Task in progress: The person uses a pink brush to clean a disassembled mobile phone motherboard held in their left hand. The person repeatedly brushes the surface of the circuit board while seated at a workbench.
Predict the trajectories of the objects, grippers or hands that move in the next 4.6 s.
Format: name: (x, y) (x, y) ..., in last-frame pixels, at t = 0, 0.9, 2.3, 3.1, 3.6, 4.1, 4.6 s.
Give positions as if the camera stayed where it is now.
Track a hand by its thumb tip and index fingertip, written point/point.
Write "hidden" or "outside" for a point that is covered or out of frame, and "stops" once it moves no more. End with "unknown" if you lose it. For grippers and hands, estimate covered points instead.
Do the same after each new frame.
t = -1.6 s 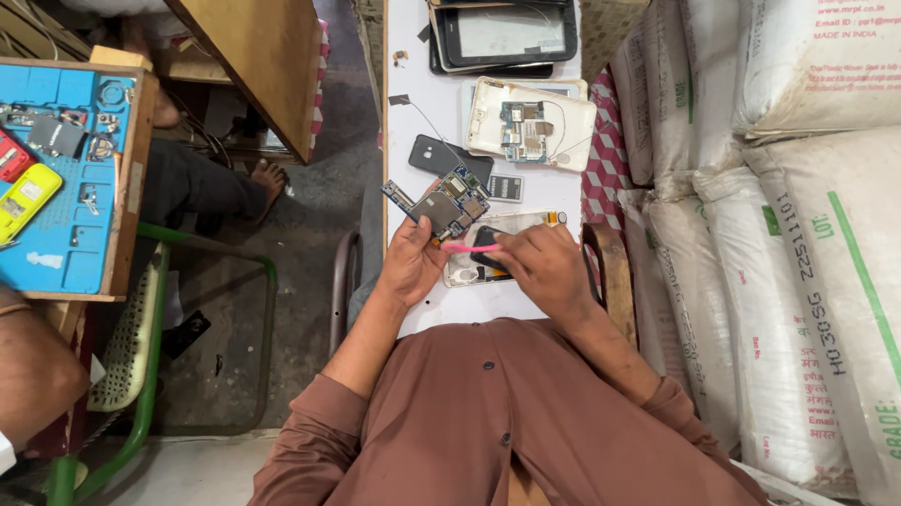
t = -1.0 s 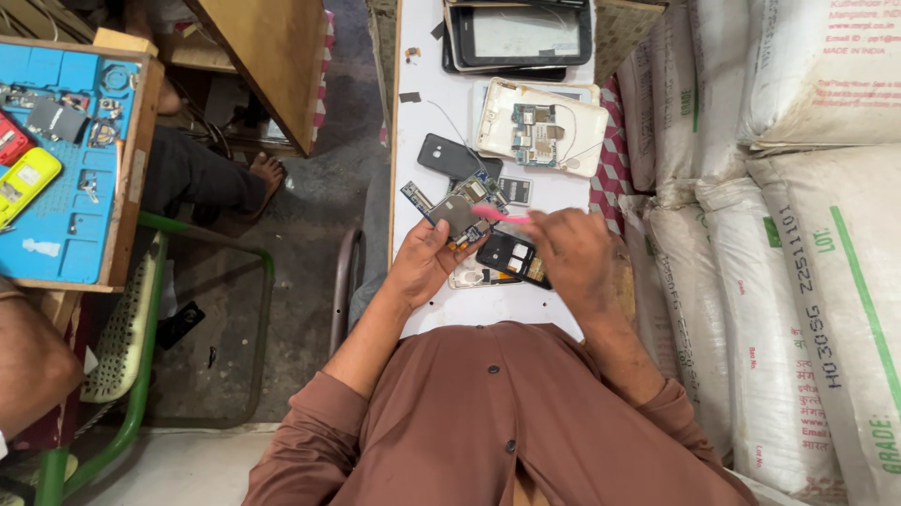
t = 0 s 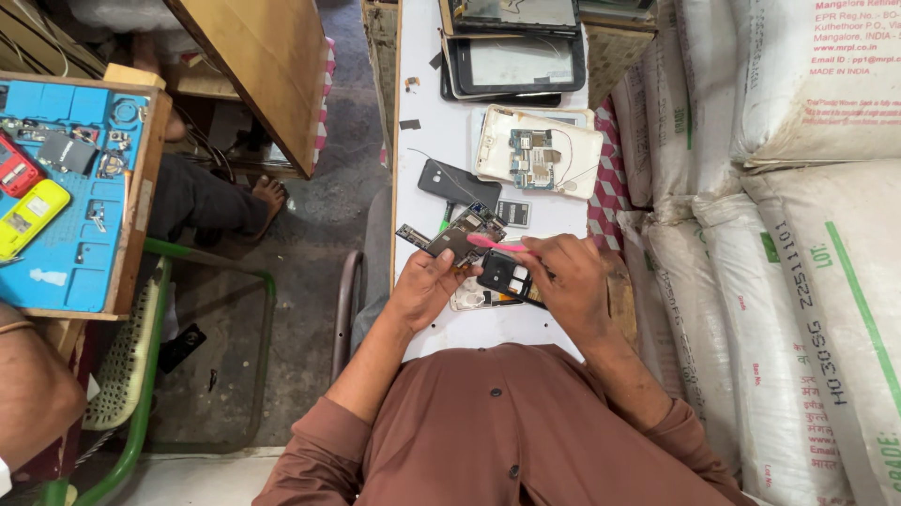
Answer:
phone motherboard: (459, 238) (466, 242) (465, 244) (478, 259) stops
pink toothbrush: (507, 247) (519, 237) (524, 248) (509, 261) (513, 252) (514, 255) (529, 251)
left hand: (449, 248)/(470, 239) (461, 258)/(476, 252) (460, 257)/(475, 253) (469, 271)/(482, 271) (464, 270)/(479, 264) (471, 282)/(479, 250) (470, 283)/(481, 249)
right hand: (519, 255)/(526, 241) (529, 249)/(538, 234) (536, 262)/(541, 251) (520, 277)/(525, 265) (525, 270)/(530, 257) (523, 272)/(531, 261) (537, 269)/(541, 261)

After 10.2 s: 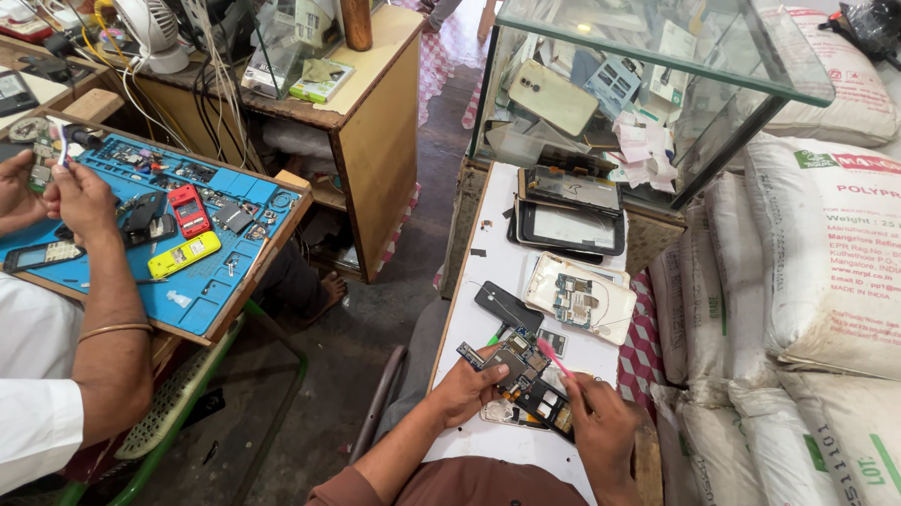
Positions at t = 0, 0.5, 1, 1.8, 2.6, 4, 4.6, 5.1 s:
pink toothbrush: (560, 365) (554, 371) (544, 373) (544, 375) (548, 377) (559, 375) (545, 380) (542, 379)
right hand: (566, 387)/(569, 376) (559, 387)/(561, 379) (554, 388)/(561, 378) (552, 393)/(561, 381) (558, 394)/(565, 383) (567, 393)/(570, 382) (552, 396)/(557, 385) (550, 395)/(557, 383)

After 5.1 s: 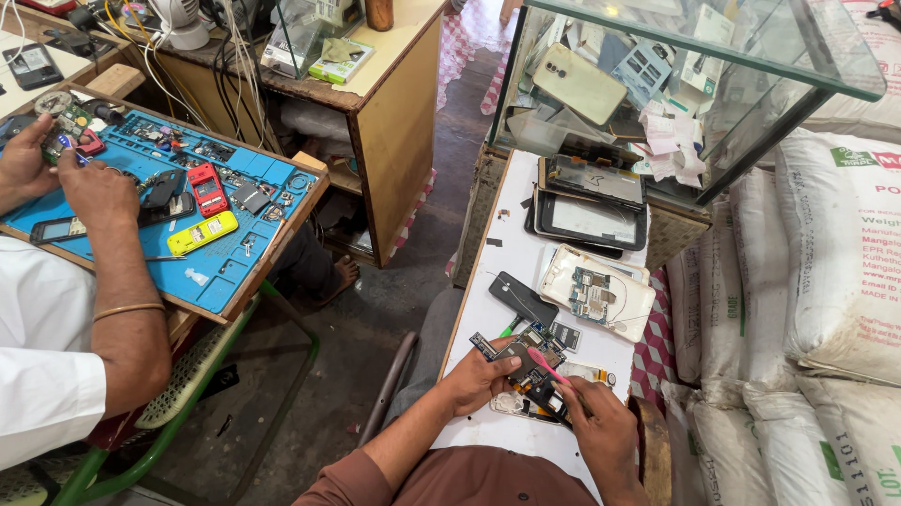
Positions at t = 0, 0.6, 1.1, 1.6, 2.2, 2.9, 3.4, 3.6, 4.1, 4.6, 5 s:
pink toothbrush: (555, 374) (558, 373) (573, 368) (563, 377) (553, 379) (553, 380) (553, 379) (552, 379) (553, 378) (563, 372) (555, 377)
right hand: (562, 390)/(569, 378) (571, 391)/(575, 380) (581, 386)/(586, 377) (570, 391)/(576, 380) (563, 395)/(567, 384) (561, 393)/(566, 385) (560, 394)/(566, 385) (560, 393)/(565, 385) (560, 393)/(565, 383) (572, 388)/(577, 378) (564, 394)/(569, 383)

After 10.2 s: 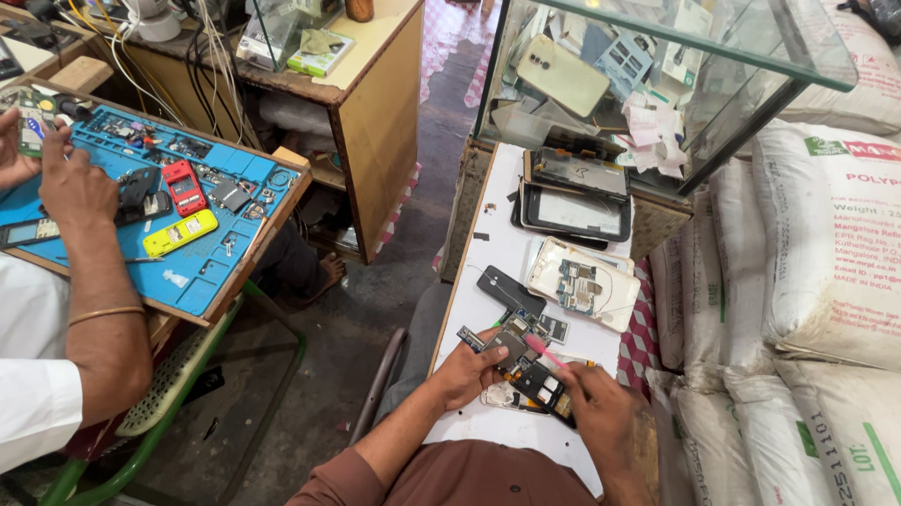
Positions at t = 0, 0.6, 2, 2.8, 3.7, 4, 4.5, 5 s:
left hand: (506, 346)/(518, 332) (507, 351)/(523, 337) (505, 350)/(521, 337) (506, 346)/(526, 342) (477, 322)/(528, 334) (475, 323)/(524, 332) (475, 325)/(522, 332) (467, 320)/(521, 325)

